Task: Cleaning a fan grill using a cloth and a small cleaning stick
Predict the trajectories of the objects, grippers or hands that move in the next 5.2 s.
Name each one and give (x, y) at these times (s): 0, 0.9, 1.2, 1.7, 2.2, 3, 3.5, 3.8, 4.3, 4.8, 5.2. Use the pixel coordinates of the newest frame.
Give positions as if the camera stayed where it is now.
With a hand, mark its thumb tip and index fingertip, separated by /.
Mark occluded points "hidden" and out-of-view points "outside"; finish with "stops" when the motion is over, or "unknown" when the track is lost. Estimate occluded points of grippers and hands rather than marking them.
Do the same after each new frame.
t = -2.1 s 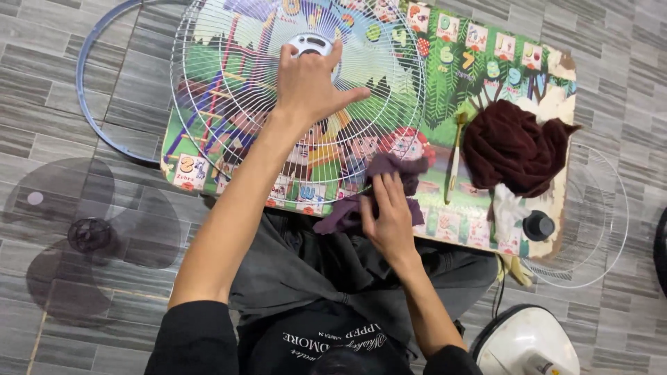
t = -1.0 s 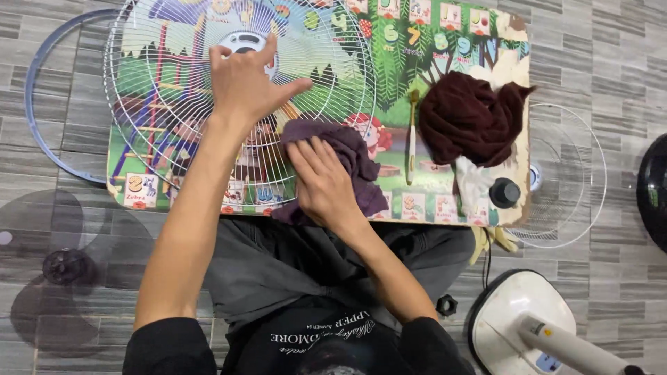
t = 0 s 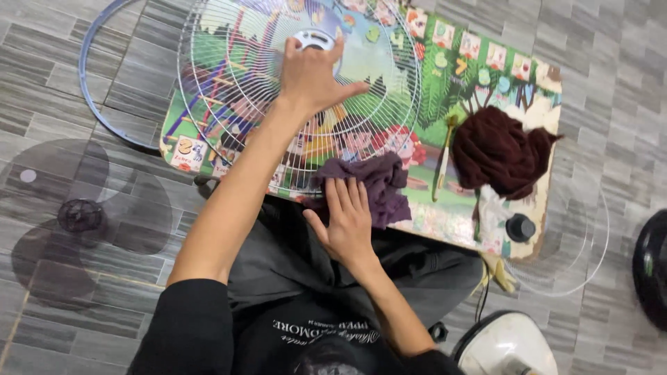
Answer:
white wire fan grill: (305, 60) (311, 67) (291, 74) (302, 65) (299, 62) (297, 43) (298, 51) (298, 56) (296, 50) (308, 61) (308, 57)
purple cloth: (365, 190) (368, 181) (371, 179) (359, 171) (361, 162) (366, 149) (363, 158) (363, 182) (339, 171) (353, 173) (363, 173)
left hand: (372, 82)/(343, 33) (374, 81)/(343, 46) (357, 61)/(316, 40) (361, 69)/(317, 21) (364, 88)/(326, 23) (361, 74)/(328, 24) unknown
right hand: (306, 203)/(332, 170) (299, 194)/(328, 159) (327, 179)/(356, 143) (345, 173)/(350, 148) (329, 154)/(355, 121) (310, 159)/(349, 112) (315, 171)/(346, 131) (367, 168)/(363, 138) (303, 183)/(327, 145) (318, 178)/(344, 144) (380, 170)/(378, 143)

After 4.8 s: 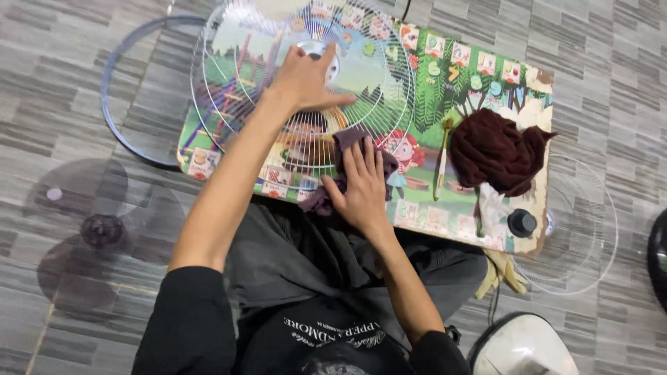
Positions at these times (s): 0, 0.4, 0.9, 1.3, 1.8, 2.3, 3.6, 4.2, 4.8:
white wire fan grill: (308, 71) (309, 67) (303, 67) (298, 63) (303, 68) (295, 59) (294, 58) (296, 58) (300, 60)
purple cloth: (356, 169) (366, 168) (366, 154) (365, 144) (372, 138) (381, 154) (352, 155) (358, 146) (364, 158)
left hand: (354, 95)/(333, 38) (358, 98)/(335, 49) (365, 78)/(321, 52) (363, 71)/(317, 28) (356, 72)/(324, 33) (354, 64)/(316, 28) (352, 61)/(315, 24) (355, 62)/(315, 23) (334, 88)/(324, 31)
right hand: (324, 176)/(347, 143) (382, 165)/(378, 139) (378, 135)/(381, 105) (342, 145)/(357, 115) (350, 129)/(366, 97) (346, 150)/(378, 115) (366, 126)/(354, 120) (310, 161)/(335, 122) (346, 165)/(363, 135)

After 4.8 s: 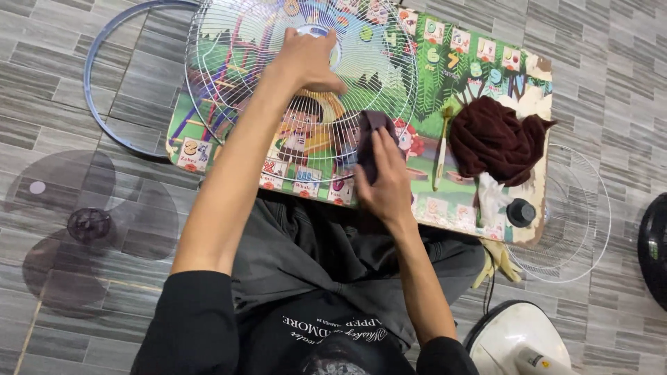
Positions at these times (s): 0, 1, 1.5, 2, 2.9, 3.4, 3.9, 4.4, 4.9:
purple cloth: (374, 158) (382, 136) (384, 153) (368, 133) (366, 169) (362, 152) (363, 154) (364, 153) (368, 175)
left hand: (342, 87)/(333, 30) (361, 62)/(322, 20) (362, 63)/(324, 23) (364, 61)/(326, 20) (362, 60)/(324, 20) (361, 59)/(324, 19) (362, 58)/(325, 16) (364, 62)/(326, 23) (365, 65)/(328, 27)
right hand: (355, 165)/(374, 134) (350, 125)/(382, 93) (355, 141)/(395, 115) (350, 138)/(351, 116) (313, 186)/(338, 144) (309, 162)/(322, 123) (337, 158)/(321, 119) (312, 147)/(322, 109) (341, 169)/(335, 143)

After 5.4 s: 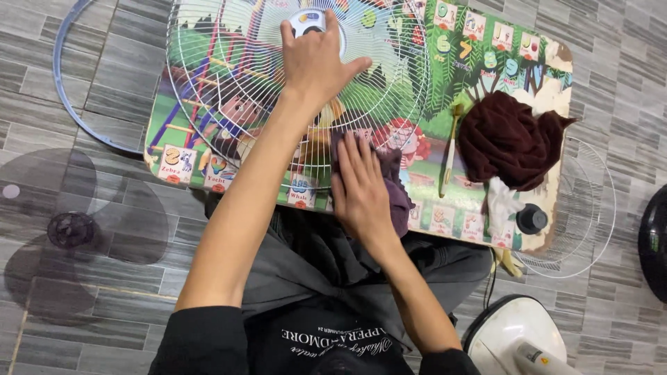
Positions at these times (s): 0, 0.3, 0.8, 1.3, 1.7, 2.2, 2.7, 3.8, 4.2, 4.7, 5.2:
white wire fan grill: (305, 48) (309, 52) (308, 49) (306, 55) (300, 56) (301, 57) (332, 55) (302, 54) (307, 56) stops
purple cloth: (375, 182) (379, 179) (377, 176) (399, 185) (375, 127) (400, 190) (404, 99) (353, 133) (358, 127) (341, 127) (334, 128)
left hand: (370, 56)/(325, 7) (369, 59)/(326, 9) (369, 60)/(327, 11) (369, 65)/(325, 16) (339, 62)/(320, 13) (367, 65)/(322, 18) (358, 93)/(356, 39) (351, 69)/(330, 28) (347, 74)/(335, 37) (348, 76)/(337, 37) (351, 77)/(336, 40)
right hand: (332, 172)/(340, 138) (313, 162)/(339, 119) (322, 174)/(351, 131) (423, 145)/(415, 135) (348, 141)/(350, 100) (401, 194)/(409, 183) (382, 127)/(390, 87) (338, 156)/(332, 134) (333, 146)/(326, 121) (323, 143)/(311, 125) (326, 147)/(316, 130)

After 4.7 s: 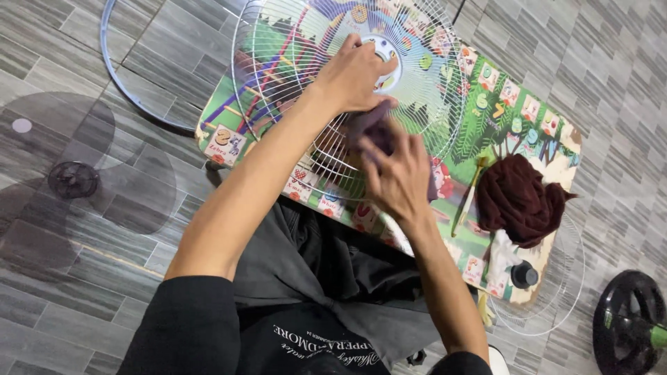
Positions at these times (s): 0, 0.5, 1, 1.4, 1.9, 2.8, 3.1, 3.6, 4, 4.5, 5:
white wire fan grill: (362, 71) (360, 69) (364, 73) (363, 74) (362, 72) (359, 74) (358, 84) (362, 80) (366, 78) (371, 74) (377, 71)
purple cloth: (384, 146) (377, 145) (377, 138) (384, 141) (383, 138) (380, 140) (378, 139) (393, 143) (402, 144) (407, 140) (414, 147)
right hand: (363, 156)/(355, 137) (363, 161)/(359, 142) (361, 155)/(352, 137) (360, 156)/(349, 138) (370, 155)/(361, 139) (361, 156)/(348, 137) (360, 147)/(352, 135) (360, 143)/(365, 137) (370, 138)/(372, 134) (373, 138)/(383, 126) (374, 125)/(374, 117)

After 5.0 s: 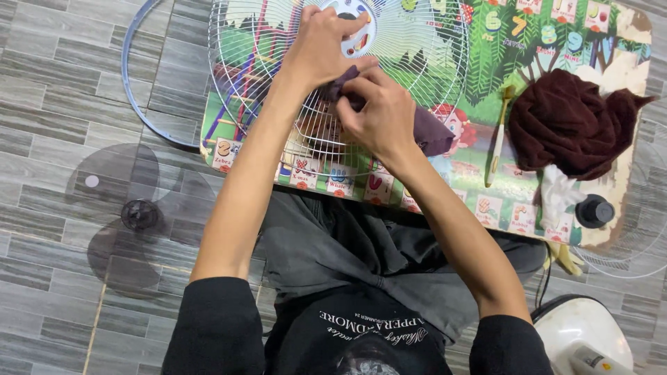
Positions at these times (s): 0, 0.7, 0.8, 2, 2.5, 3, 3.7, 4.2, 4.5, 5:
white wire fan grill: (342, 40) (355, 46) (353, 42) (343, 36) (341, 36) (342, 42) (333, 40) stops
purple cloth: (392, 110) (376, 110) (372, 102) (356, 88) (348, 96) (340, 97) (344, 109) (346, 103) (351, 109) (356, 110)
left hand: (374, 59)/(368, 14) (320, 34)/(326, 9) (316, 28)/(323, 9) (311, 17)/outside (311, 19)/(317, 2) (312, 20)/(321, 7) (306, 17)/(311, 4) (306, 18)/(310, 2) stops
right hand: (343, 99)/(341, 90) (323, 98)/(329, 94) (322, 91)/(329, 91) (319, 82)/(316, 78) (311, 106)/(318, 90) (318, 92)/(316, 87) (327, 108)/(330, 106) (329, 109)/(332, 101) (323, 113)/(329, 106) (323, 107)/(327, 107)

